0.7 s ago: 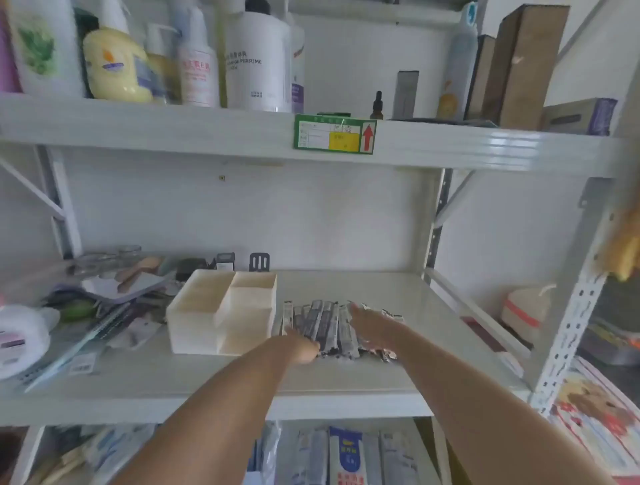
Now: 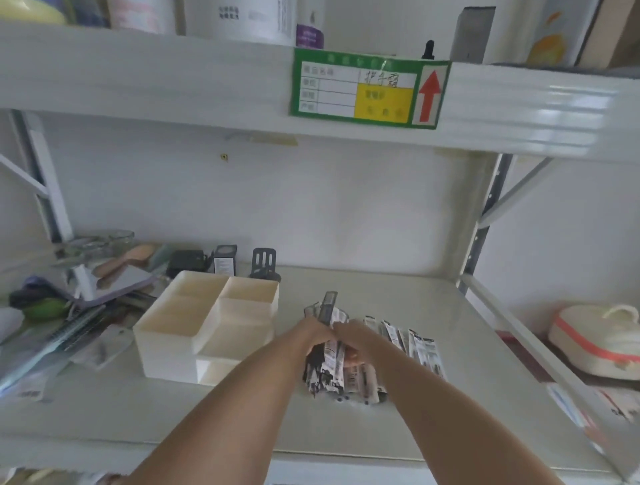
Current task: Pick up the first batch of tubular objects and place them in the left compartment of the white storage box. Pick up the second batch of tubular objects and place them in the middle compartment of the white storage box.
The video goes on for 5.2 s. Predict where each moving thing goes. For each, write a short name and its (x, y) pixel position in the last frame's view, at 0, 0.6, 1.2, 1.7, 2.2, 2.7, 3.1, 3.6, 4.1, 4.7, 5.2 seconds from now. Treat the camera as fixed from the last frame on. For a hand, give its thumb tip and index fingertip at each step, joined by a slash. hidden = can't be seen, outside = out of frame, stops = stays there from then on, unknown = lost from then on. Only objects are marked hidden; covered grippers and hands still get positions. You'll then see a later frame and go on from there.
bundle of dark gray packaged pen refills: (324, 350) (302, 244) (205, 236) (211, 252) (208, 264) (195, 268) stops
bundle of white packaged pen refills: (364, 374) (364, 374) (364, 374) (364, 374) (364, 374) (364, 374) (364, 374) (359, 366) (347, 357) (285, 230) (266, 241)
left hand: (341, 341)/(327, 336) (314, 243)/(309, 242) (221, 250)/(223, 235) (221, 255)/(224, 240) (204, 236)/(214, 244) (226, 170)/(232, 178) (347, 323)/(333, 320) (388, 352)/(351, 344) (365, 365)/(354, 352) (299, 227)/(293, 226) (269, 249)/(266, 232)
right hand: (334, 331)/(335, 344) (301, 209)/(291, 237) (204, 271)/(203, 260) (203, 278)/(209, 265) (201, 281)/(209, 271) (282, 227)/(294, 249) (376, 309)/(383, 319) (375, 330)/(370, 335) (363, 337)/(365, 338) (286, 222)/(280, 239) (262, 248)/(257, 242)

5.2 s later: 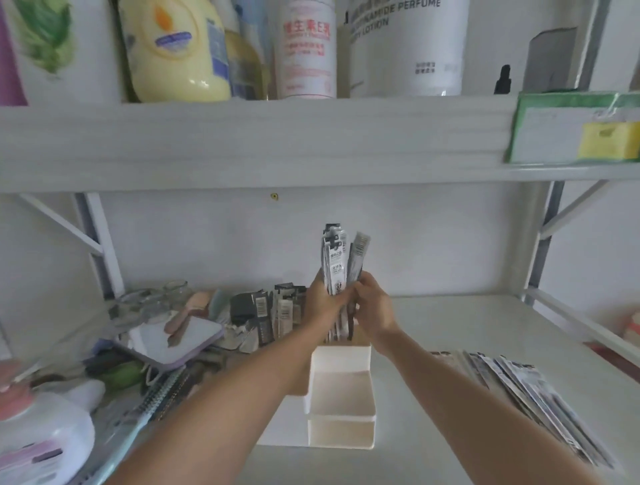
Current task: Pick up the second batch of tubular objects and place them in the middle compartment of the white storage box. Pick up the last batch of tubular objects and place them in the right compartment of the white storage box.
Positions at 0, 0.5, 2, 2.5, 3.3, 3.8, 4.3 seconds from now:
bundle of white packaged pen refills: (339, 278) (346, 295) (342, 300) stops
bundle of black-and-white packaged pen refills: (530, 400) (530, 400) (530, 400) (536, 402) (312, 261) (270, 316) (274, 335)
left hand: (354, 288)/(345, 270) (362, 315)/(353, 298) (497, 362)/(457, 360) (527, 390)/(506, 386) (322, 259)/(312, 241) (302, 324)/(292, 303) (291, 330)/(277, 296)
right hand: (350, 287)/(346, 282) (356, 314)/(347, 319) (544, 353)/(533, 367) (509, 373)/(522, 382) (311, 248)/(318, 273) (276, 321)/(291, 336) (295, 346)/(309, 354)

